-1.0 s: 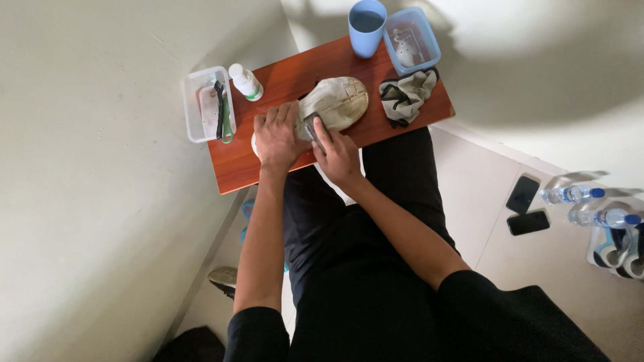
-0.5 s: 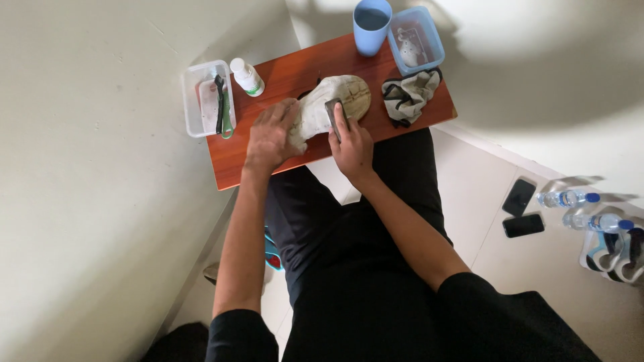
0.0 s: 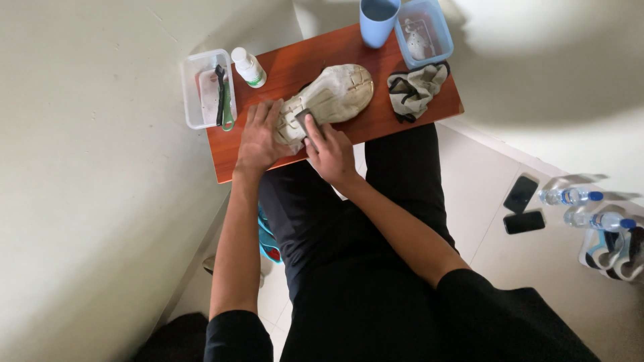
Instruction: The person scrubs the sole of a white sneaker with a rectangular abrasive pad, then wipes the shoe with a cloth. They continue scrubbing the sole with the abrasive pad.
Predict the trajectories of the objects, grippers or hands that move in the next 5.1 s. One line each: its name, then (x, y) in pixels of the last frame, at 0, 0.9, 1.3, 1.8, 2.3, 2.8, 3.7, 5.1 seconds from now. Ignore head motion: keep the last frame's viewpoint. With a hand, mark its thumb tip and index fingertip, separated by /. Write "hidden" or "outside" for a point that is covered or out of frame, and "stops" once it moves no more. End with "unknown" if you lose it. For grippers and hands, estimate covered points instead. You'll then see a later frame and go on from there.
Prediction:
rectangular gray abrasive pad: (308, 123) (340, 100) (313, 108) (304, 115) (308, 110) (305, 111) (308, 103) (315, 116)
right hand: (306, 140)/(305, 115) (332, 116)/(340, 87) (314, 127)/(315, 100) (307, 132)/(303, 107) (310, 127)/(308, 99) (305, 128)/(306, 101) (306, 124)/(308, 92) (312, 135)/(316, 105)

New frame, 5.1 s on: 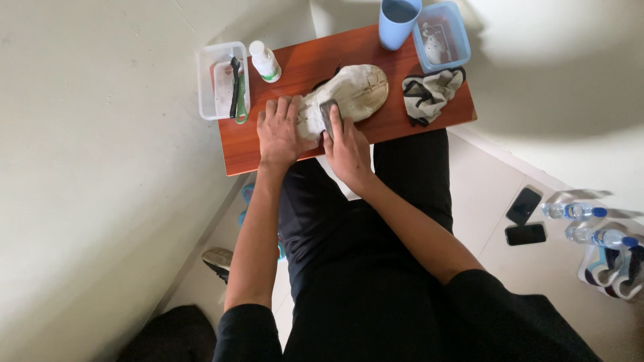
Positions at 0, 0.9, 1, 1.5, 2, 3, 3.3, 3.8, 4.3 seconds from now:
rectangular gray abrasive pad: (330, 116) (336, 112) (335, 93) (333, 86) (352, 82) (335, 98) (355, 86) (354, 85) (349, 86)
right hand: (326, 134)/(332, 105) (331, 131)/(338, 106) (331, 109)/(336, 83) (334, 102)/(335, 74) (347, 100)/(353, 71) (330, 116)/(335, 87) (349, 105)/(357, 74) (349, 104)/(356, 74) (342, 104)/(353, 74)

